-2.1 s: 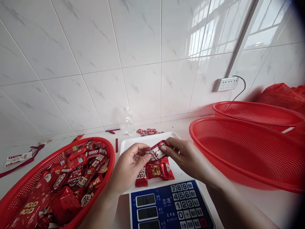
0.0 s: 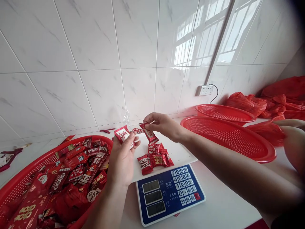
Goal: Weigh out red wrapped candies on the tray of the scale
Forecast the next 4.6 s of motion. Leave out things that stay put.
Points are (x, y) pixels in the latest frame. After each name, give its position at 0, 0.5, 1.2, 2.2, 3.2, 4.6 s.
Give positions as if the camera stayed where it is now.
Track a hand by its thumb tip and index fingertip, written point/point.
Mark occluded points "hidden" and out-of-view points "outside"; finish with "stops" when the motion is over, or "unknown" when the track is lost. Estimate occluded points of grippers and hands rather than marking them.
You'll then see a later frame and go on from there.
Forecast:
red candy packet with large white label: (122, 134) (127, 135) (128, 135) (127, 135) (127, 135) (130, 135)
red candy with gold characters: (157, 160) (157, 160) (157, 159) (164, 157) (170, 148) (170, 148)
left hand: (135, 132)/(131, 132) (143, 135)/(136, 134) (142, 135)/(134, 134) (140, 135)/(134, 133) (139, 135)/(133, 133) (142, 135)/(136, 132)
right hand: (144, 127)/(143, 124) (155, 148)/(152, 144) (153, 164)/(149, 153) (164, 163)/(158, 148) (171, 163)/(161, 151) (152, 152)/(148, 143)

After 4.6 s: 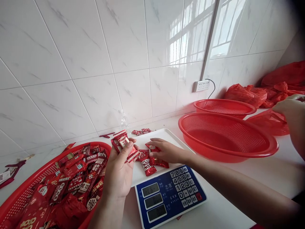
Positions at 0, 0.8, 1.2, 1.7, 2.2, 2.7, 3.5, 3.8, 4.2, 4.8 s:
red candy packet with large white label: (121, 141) (121, 141) (121, 141) (145, 151) (154, 154) (137, 147) (149, 157) (145, 161) (143, 164) (143, 164)
narrow red candy with cream label: hidden hidden hidden hidden (168, 156) (186, 153) (168, 172) (168, 173) (170, 177) (169, 181)
left hand: (133, 140)/(128, 137) (133, 140)/(128, 138) (133, 141)/(128, 138) (154, 148)/(150, 138) (159, 150)/(161, 145) (146, 144)/(145, 138) (162, 153)/(156, 145) (158, 153)/(150, 146) (155, 157)/(147, 148) (155, 156)/(147, 145)
right hand: (149, 154)/(145, 145) (154, 164)/(150, 144) (147, 169)/(141, 151) (165, 159)/(158, 151) (167, 160)/(165, 157) (186, 156)/(184, 156) (167, 175)/(175, 187) (170, 180)/(182, 192) (176, 186)/(187, 202) (179, 189)/(185, 208)

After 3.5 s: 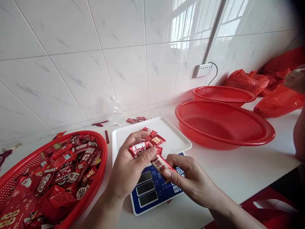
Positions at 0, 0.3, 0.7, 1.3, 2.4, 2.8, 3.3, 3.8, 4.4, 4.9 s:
red candy packet with large white label: (139, 149) (134, 154) (130, 159) (131, 159) (92, 137) (95, 138) (99, 137) stops
narrow red candy with cream label: (161, 165) (160, 167) (162, 173) (161, 178) (111, 148) (114, 151) (118, 152) stops
red candy with bold dark characters: (154, 150) (154, 150) (154, 150) (154, 150) (154, 151) (153, 152) (155, 152) (193, 125) hidden hidden
left hand: (155, 145)/(149, 135) (149, 146)/(141, 137) (146, 150)/(136, 140) (146, 149)/(137, 137) (106, 132)/(99, 124) (111, 134)/(104, 125) (115, 135)/(109, 125) (115, 133)/(108, 124) (116, 134)/(109, 126) (115, 133)/(108, 123)
right hand: (160, 169)/(167, 180) (163, 175)/(174, 185) (169, 183)/(179, 197) (172, 188)/(177, 204) (155, 154)/(154, 149) (153, 154)/(154, 151) (152, 155)/(153, 153) (190, 125)/(194, 128) (169, 136)/(167, 132) (157, 144)/(155, 141)

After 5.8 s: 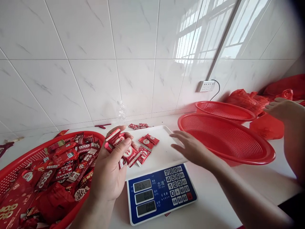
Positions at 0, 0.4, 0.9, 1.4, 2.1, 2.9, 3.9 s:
red candy packet with large white label: (115, 139) (112, 139) (115, 139) (112, 140) (110, 140) (121, 138) (149, 151)
narrow red candy with cream label: (130, 154) (127, 153) (130, 154) (127, 154) (126, 155) (133, 152) (160, 147)
red candy with round emblem: (149, 141) (146, 141) (163, 145) hidden hidden hidden hidden
left hand: (130, 137)/(123, 127) (128, 135)/(120, 126) (130, 138)/(123, 128) (128, 136)/(122, 128) (127, 137)/(120, 128) (130, 133)/(132, 131) (153, 145)/(156, 135)
right hand: (172, 144)/(169, 136) (144, 153)/(140, 142) (163, 148)/(157, 148) (201, 133)/(194, 131) (145, 161)/(132, 157) (196, 136)/(193, 132) (157, 152)/(155, 155)

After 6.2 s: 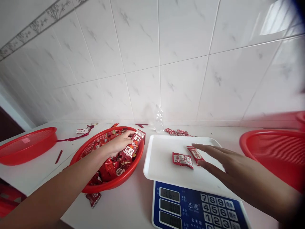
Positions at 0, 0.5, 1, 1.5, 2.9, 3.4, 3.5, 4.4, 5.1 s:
bunch of red and white candies: (134, 144) (182, 155) (173, 156) (173, 156) (173, 156) (173, 156) (173, 156) (173, 156) hidden
orange-red candy packet: hidden hidden hidden hidden (162, 142) (180, 150) (174, 149) (174, 149) hidden
dark red candy with white circles: hidden hidden hidden hidden hidden hidden hidden (154, 145) (203, 151)
left hand: (132, 141)/(138, 134) (189, 163)/(184, 147) (157, 142)/(156, 131) (117, 156)/(123, 146) (159, 136)/(160, 131) (184, 154)/(181, 145) (169, 144)/(170, 138) (149, 148)/(159, 134) (202, 152)/(197, 132)
right hand: (198, 159)/(191, 145) (200, 163)/(190, 154) (200, 162)/(190, 153) (198, 166)/(190, 149) (200, 164)/(190, 147) (196, 168)/(186, 164) (196, 167)/(186, 160) (188, 157)/(182, 151) (211, 157)/(204, 157)

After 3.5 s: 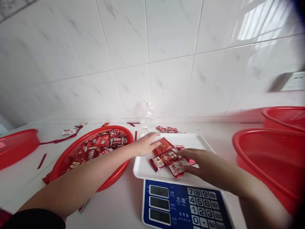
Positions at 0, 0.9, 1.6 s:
dark red candy with white circles: hidden (142, 145) (185, 149)
left hand: (158, 142)/(159, 136) (137, 148)/(147, 133) (185, 151)/(180, 132)
right hand: (182, 163)/(174, 157) (175, 155)/(169, 149) (192, 155)/(187, 155)

